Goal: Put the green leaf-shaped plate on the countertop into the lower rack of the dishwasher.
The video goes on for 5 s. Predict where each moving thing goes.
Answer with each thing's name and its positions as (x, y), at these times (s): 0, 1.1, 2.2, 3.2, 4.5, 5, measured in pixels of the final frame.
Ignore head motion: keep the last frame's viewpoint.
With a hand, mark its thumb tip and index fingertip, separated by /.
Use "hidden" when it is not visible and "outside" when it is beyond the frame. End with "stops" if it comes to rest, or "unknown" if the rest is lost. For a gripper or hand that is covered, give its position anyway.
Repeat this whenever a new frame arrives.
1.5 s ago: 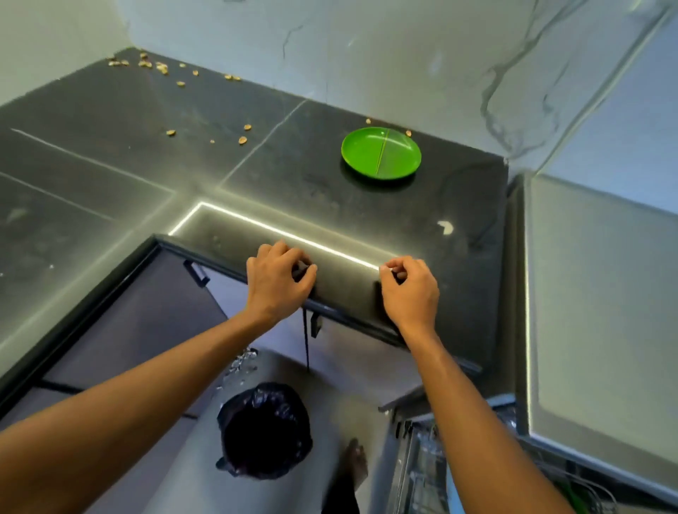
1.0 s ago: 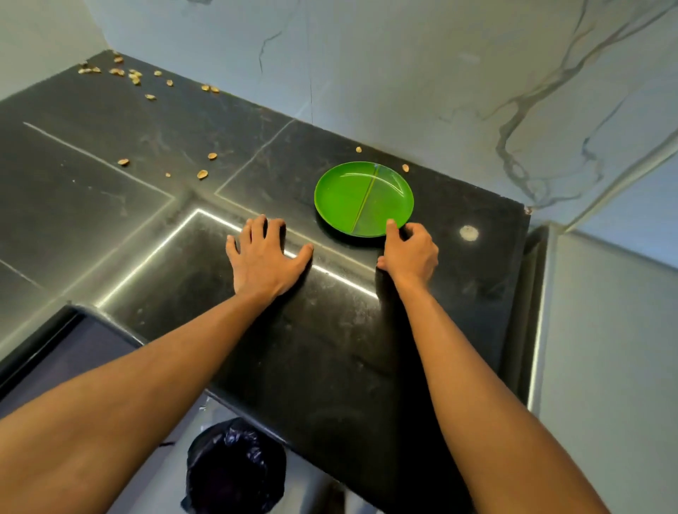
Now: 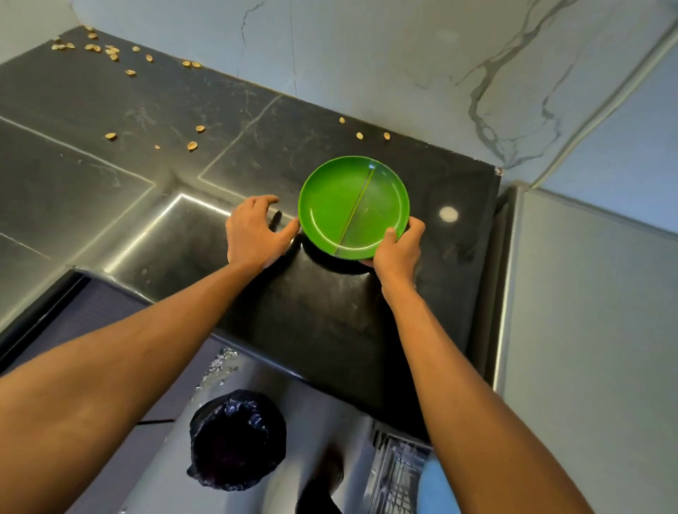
green leaf-shaped plate: (354, 208) outside outside outside outside outside
lower wire dishwasher rack: (400, 479) (400, 479) (400, 479) (400, 479) outside outside
left hand: (297, 219)/(278, 204) outside outside outside outside outside
right hand: (391, 232)/(397, 221) outside outside outside outside outside

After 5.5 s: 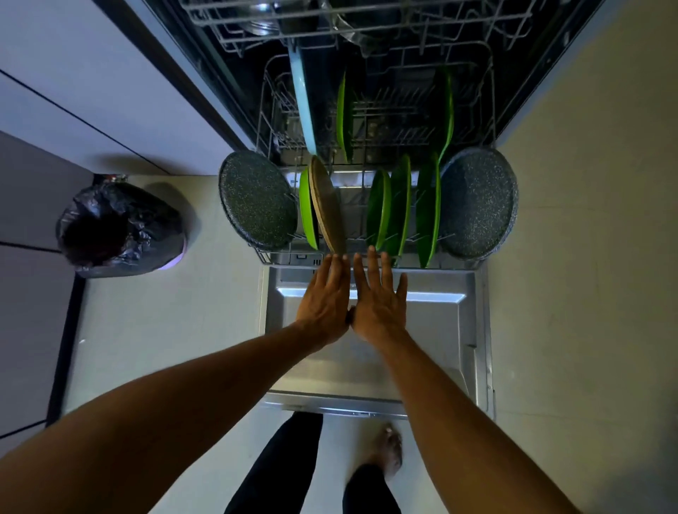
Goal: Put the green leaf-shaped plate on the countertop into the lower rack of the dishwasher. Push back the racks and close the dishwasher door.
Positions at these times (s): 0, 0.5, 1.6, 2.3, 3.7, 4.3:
lower wire dishwasher rack: (373, 157) (375, 125) (370, 87) (367, 88) hidden hidden
silver dishwasher door: (376, 307) (376, 307) (376, 307) (376, 307) (376, 307) (382, 288)
left hand: (358, 313)/(346, 257) (358, 266)/(351, 203) (355, 178)/(353, 122) (337, 166)/(350, 120) (346, 442)/(344, 392) (333, 401)/(346, 385)
right hand: (341, 308)/(361, 252) (337, 262)/(363, 201) (344, 181)/(366, 122) (362, 183)/(364, 118) (366, 437)/(372, 397) (380, 400)/(364, 387)

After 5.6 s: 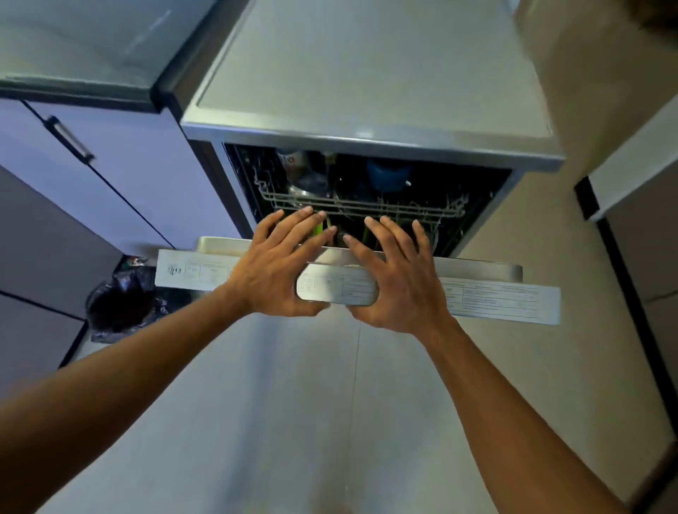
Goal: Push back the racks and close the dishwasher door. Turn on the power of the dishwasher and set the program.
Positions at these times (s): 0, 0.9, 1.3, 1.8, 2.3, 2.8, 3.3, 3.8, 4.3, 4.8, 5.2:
silver dishwasher door: (358, 281) (364, 206) (368, 208) (375, 216) stops
left hand: (331, 298)/(330, 226) (346, 146)/(337, 104) (347, 138)/(336, 112) (345, 133)/(339, 111) (255, 41)/(241, 28) outside outside outside outside (257, 0)/(246, 1) (234, 65)/(230, 64)
right hand: (348, 300)/(352, 234) (357, 159)/(375, 106) (369, 152)/(378, 109) (359, 141)/(373, 110) (313, 56)/(319, 47) outside outside outside outside outside (265, 49)/(275, 51)

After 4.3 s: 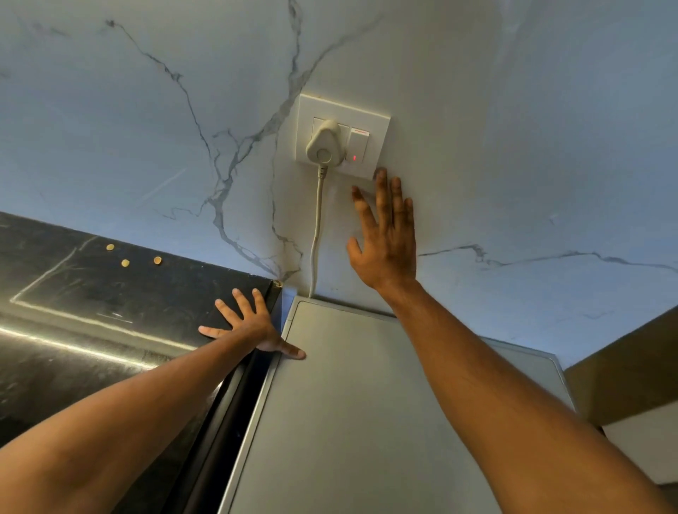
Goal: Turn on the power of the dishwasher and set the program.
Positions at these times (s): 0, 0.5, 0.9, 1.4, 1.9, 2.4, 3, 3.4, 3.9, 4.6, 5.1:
left hand: (308, 359)/(253, 293) (283, 434)/(269, 391) outside outside outside outside outside outside outside outside outside
right hand: (357, 237)/(361, 185) (331, 423)/(345, 398) outside outside outside outside outside outside outside outside outside

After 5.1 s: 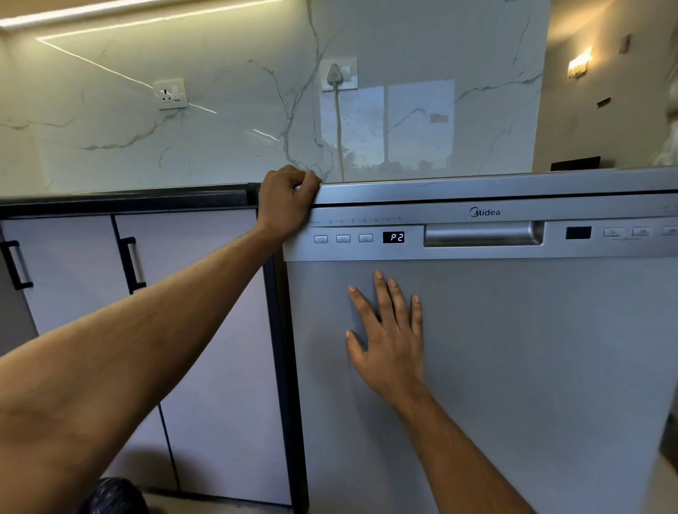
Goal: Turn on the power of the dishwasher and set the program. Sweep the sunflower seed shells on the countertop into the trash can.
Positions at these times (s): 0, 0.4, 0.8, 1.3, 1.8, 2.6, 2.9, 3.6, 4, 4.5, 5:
seed shell: (222, 186) (222, 186) (222, 186) (222, 186) (222, 186) (222, 186) (222, 186) (222, 186) (186, 195) (133, 207) (83, 207)
seed shell: (232, 185) (232, 185) (232, 185) (232, 185) (232, 185) (232, 185) (232, 185) (232, 185) (200, 188) (154, 192) (106, 189)
left hand: (309, 171)/(308, 196) (311, 170)/(308, 196) (307, 173)/(310, 198) (306, 175)/(314, 194) (310, 172)/(318, 194) (165, 169)/(169, 187) (144, 176)/(144, 189) (150, 187)/(140, 191) (150, 185)/(141, 188) (120, 180)/(110, 176) (46, 190)/(17, 189)
right hand: (355, 333)/(360, 286) (370, 339)/(367, 289) (373, 334)/(370, 293) (369, 341)/(371, 292) (366, 334)/(369, 299) (244, 177)/(252, 175) (196, 185)/(203, 188) (223, 182)/(241, 182) (200, 183)/(217, 187) (156, 180)/(163, 188) (106, 176)/(119, 183)

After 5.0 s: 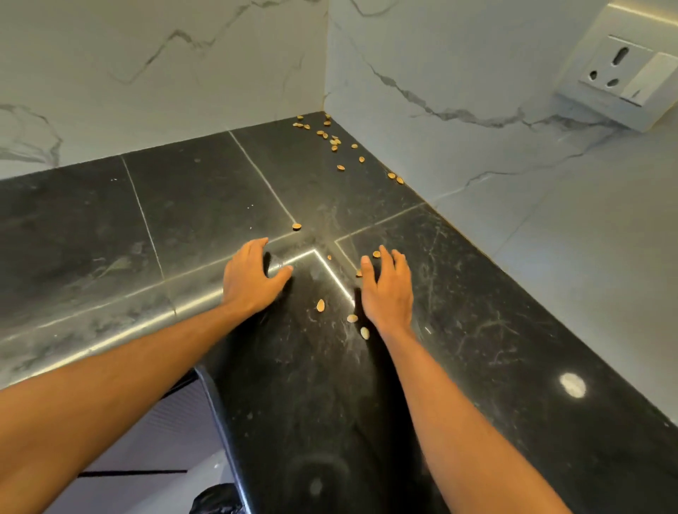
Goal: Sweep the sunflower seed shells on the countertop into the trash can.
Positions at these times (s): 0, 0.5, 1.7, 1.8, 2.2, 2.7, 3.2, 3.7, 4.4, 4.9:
bunch of seed shells: (329, 137) (329, 137) (329, 137) (329, 137) (326, 135) (311, 153) (320, 170) (320, 171) (297, 168) (307, 182)
left hand: (288, 266)/(264, 241) (342, 281)/(338, 252) (288, 169)/(273, 151) (282, 162)/(267, 147) (282, 155)/(266, 141) (282, 155)/(267, 140) (281, 154)/(266, 137) (281, 155)/(266, 138) (269, 148)/(255, 131) (276, 142)/(253, 128)
right hand: (367, 259)/(382, 247) (364, 237)/(360, 227) (360, 165)/(384, 156) (350, 161)/(368, 152) (329, 141)/(344, 131) (311, 127)/(310, 118) (286, 118)/(292, 118) (290, 114)/(291, 116) (274, 165)/(275, 166) (291, 163)/(291, 149)

